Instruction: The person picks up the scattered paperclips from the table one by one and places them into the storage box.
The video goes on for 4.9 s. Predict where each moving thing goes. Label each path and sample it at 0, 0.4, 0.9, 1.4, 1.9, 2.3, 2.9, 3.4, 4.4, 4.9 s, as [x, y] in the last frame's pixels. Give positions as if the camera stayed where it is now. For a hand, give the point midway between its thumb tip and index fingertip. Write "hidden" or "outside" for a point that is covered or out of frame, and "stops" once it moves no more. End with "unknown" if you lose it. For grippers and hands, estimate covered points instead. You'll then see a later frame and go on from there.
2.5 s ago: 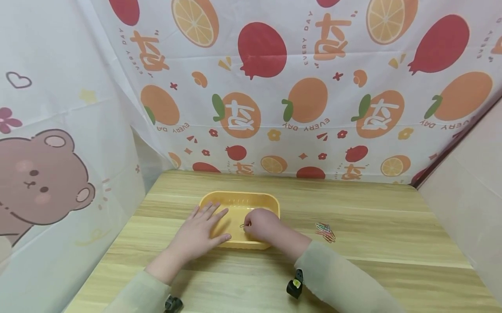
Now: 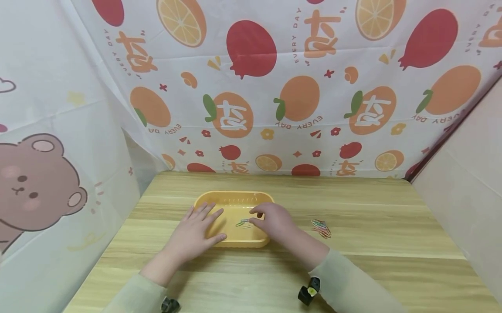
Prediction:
right hand: [236, 219] [251, 216] [275, 223] [300, 229] [313, 229] stops

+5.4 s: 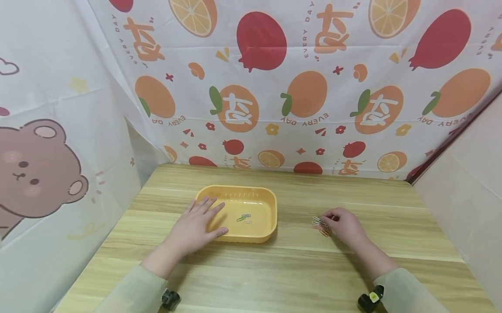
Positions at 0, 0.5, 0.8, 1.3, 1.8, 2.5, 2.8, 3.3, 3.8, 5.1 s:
green paperclip: [320, 217] [314, 213] [304, 211] [284, 204] [263, 197] [245, 198] [239, 201] [241, 206] [244, 210] [244, 212]
right hand: [309, 220] [301, 216] [291, 214] [273, 207] [250, 198] [232, 200] [226, 202] [228, 209] [234, 213] [224, 203]

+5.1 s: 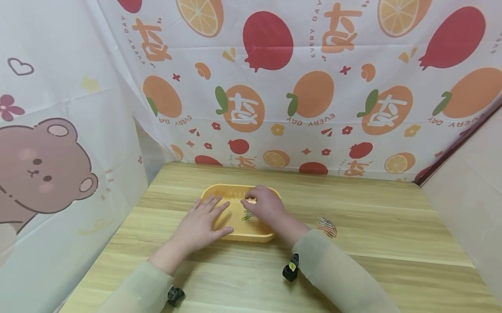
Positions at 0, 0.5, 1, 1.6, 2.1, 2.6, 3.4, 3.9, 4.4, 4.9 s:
right hand: [229, 203] [243, 194] [264, 196] [289, 205] [313, 215] [321, 221] [318, 226] stops

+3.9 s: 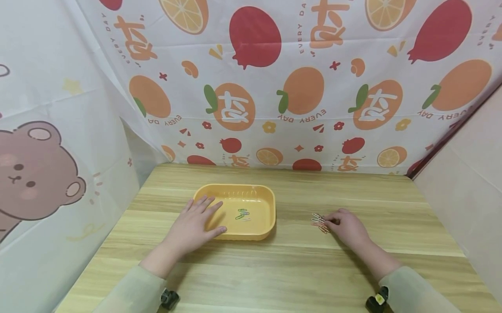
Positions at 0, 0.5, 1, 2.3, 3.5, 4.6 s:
white paperclip: hidden [323, 219] [323, 218] [308, 210] [258, 201] [238, 211]
right hand: [312, 224] [312, 223] [313, 222] [296, 213] [245, 203] [225, 218]

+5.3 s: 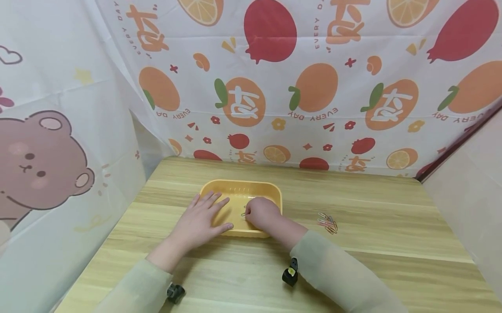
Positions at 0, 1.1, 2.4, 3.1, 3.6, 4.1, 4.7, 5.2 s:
right hand: [235, 219] [229, 212] [245, 201] [274, 204] [299, 212] [312, 216] stops

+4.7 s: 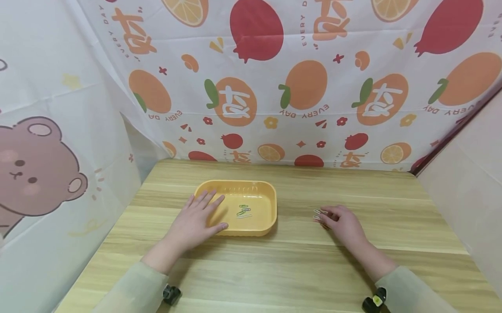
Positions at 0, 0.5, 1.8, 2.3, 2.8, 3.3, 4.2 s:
white paperclip: [318, 212] [318, 212] [318, 212] [319, 210] [319, 209] [317, 205] [289, 194]
right hand: [307, 214] [308, 213] [307, 215] [309, 214] [309, 213] [306, 208] [277, 196]

